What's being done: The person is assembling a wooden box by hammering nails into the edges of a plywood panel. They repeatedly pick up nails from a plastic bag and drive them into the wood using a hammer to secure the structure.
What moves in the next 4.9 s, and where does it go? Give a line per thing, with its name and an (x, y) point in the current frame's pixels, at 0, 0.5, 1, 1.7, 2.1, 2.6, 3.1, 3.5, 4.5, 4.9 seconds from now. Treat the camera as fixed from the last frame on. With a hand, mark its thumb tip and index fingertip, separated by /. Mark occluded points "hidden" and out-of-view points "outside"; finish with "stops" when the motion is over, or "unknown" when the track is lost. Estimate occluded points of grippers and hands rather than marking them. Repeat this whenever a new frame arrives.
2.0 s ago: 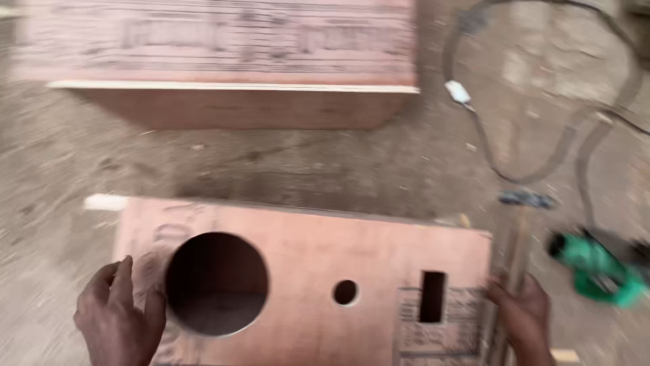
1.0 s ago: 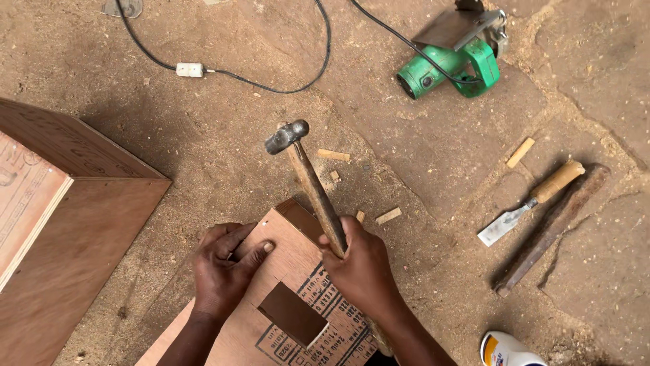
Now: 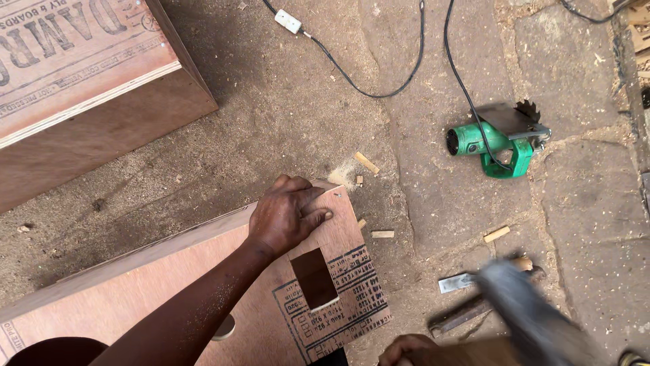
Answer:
ball-peen hammer with wooden handle: (498, 341) (373, 245) (397, 225) (393, 240) (429, 245) outside outside outside outside outside
left hand: (328, 218)/(324, 192) (328, 215)/(322, 190) (331, 222)/(318, 186) (328, 237)/(308, 206) (332, 232)/(315, 198) outside outside outside outside outside
right hand: (383, 322)/(394, 314) (371, 304)/(381, 302) (384, 290)/(389, 288) (379, 284)/(391, 279) (391, 309)/(396, 308) outside outside outside outside outside

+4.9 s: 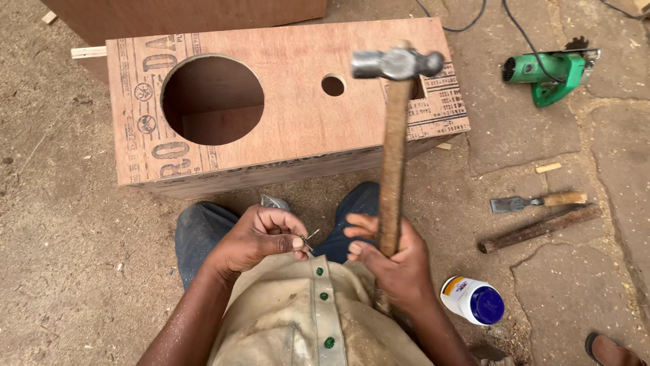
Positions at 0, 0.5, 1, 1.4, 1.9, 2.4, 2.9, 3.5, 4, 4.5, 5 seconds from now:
ball-peen hammer with wooden handle: (393, 168) (371, 157) (400, 161) (385, 157) (344, 171) (342, 176) (509, 231) (507, 259) (532, 287) (537, 207) (503, 192)
small bunch of steel nails: (309, 242) (319, 229) (322, 222) (328, 226) (335, 232) hidden hidden hidden hidden hidden hidden
single steel nail: hidden hidden hidden hidden hidden hidden hidden hidden hidden (400, 70) (438, 35)
left hand: (299, 242)/(303, 238) (307, 210)/(322, 215) (290, 192)/(331, 193) (262, 188)/(339, 189) (327, 215)/(344, 199) (361, 219)/(374, 211) (312, 215)/(320, 207) (240, 256)/(241, 263) (271, 285)/(272, 282) (398, 78)/(400, 80) (432, 43)/(433, 41)
right hand: (363, 245)/(369, 218) (333, 235)/(343, 223) (348, 235)/(360, 225) (341, 234)/(353, 224) (339, 232)/(352, 224) (372, 240)/(381, 224) (484, 277)/(491, 274) (483, 290)/(493, 292) (493, 306)/(505, 312) (486, 253)/(479, 254) (467, 233)/(465, 240)

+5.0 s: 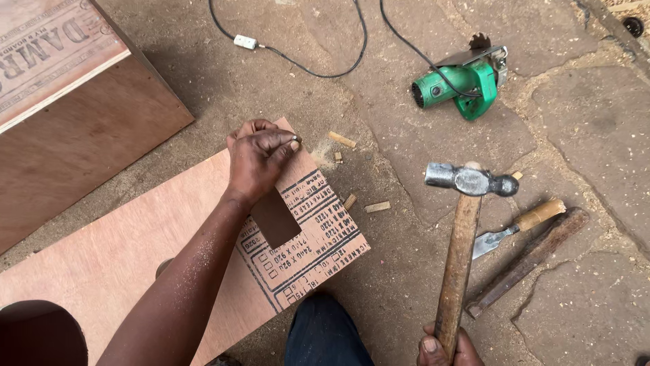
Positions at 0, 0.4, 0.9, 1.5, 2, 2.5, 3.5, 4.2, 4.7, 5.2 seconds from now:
ball-peen hammer with wooden handle: (457, 259) (410, 214) (371, 178) (371, 196) (413, 271) (383, 224) (476, 155) (356, 185) (457, 127) (549, 246)
single steel nail: (298, 139) (300, 138) (305, 141) (302, 146) (291, 154) (291, 154) (291, 154) hidden hidden hidden
left hand: (297, 146)/(299, 143) (299, 146)/(301, 140) (304, 147)/(306, 140) (298, 155)/(303, 140) (273, 178)/(288, 154) (279, 185)/(297, 159) (285, 181)/(306, 155) (274, 183)/(255, 147) (273, 186)/(255, 147) (269, 190)/(251, 151)
right hand: (428, 333)/(433, 332) (413, 289)/(421, 278) (401, 256)/(411, 212) (399, 276)/(412, 233) (410, 338)/(430, 310) (410, 308)/(429, 273) (419, 256)/(430, 218) (386, 241)/(402, 196) (405, 230)/(432, 190) (400, 240)/(424, 202)

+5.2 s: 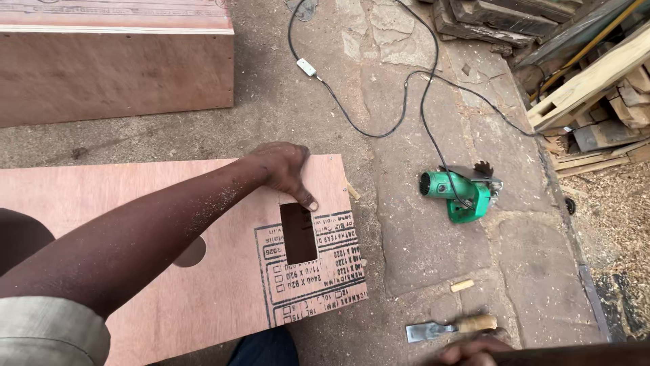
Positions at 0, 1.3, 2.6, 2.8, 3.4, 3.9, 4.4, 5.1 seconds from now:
ball-peen hammer with wooden handle: (559, 356) (394, 322) outside outside outside outside outside outside
left hand: (310, 214)/(297, 169) outside outside/(137, 365) outside outside outside outside outside
right hand: (421, 306)/(453, 280) outside/(324, 362) outside outside outside outside outside outside

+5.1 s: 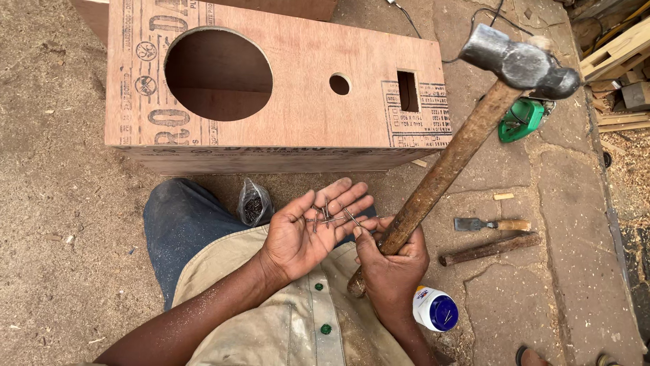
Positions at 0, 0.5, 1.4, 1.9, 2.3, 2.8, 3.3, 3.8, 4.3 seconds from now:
ball-peen hammer with wooden handle: (447, 166) (450, 198) (432, 244) (452, 216) (456, 169) (443, 168) (452, 183) (432, 207) (428, 184)
small bunch of steel nails: (327, 216) (337, 228) hidden hidden hidden hidden hidden hidden hidden
single steel nail: (353, 220) (388, 169) (429, 109) (429, 115) (431, 116) (428, 116) (431, 116) (421, 114) hidden
left hand: (312, 189)/(351, 183) (364, 187)/(365, 193) (428, 111)/(428, 111) (427, 116)/(430, 112) (427, 116)/(432, 111) (429, 115)/(433, 111) (428, 119)/(435, 111) (409, 119)/(421, 115) (410, 125)/(424, 123)
right hand: (360, 230)/(377, 222) (378, 199)/(394, 197) (392, 270)/(400, 275) (422, 243)/(425, 250) (452, 215)/(472, 198) (439, 213)/(461, 196) (436, 225)/(460, 214) (424, 236)/(430, 237) (435, 223)/(446, 222)

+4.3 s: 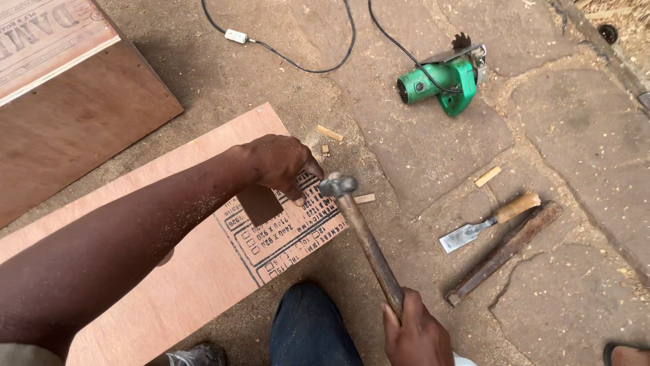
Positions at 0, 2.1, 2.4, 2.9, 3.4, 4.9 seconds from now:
ball-peen hammer with wooden handle: (370, 249) (462, 224) (505, 252) (366, 222) (371, 183) outside
left hand: (299, 206)/(323, 185) (256, 220)/(252, 191) (235, 217)/(227, 194) (236, 217)/(230, 191) (240, 218)/(233, 193) outside
right hand: (393, 304)/(410, 292) (428, 274)/(432, 278) (404, 286)/(408, 284) (377, 271)/(393, 265) (384, 257)/(402, 256) outside

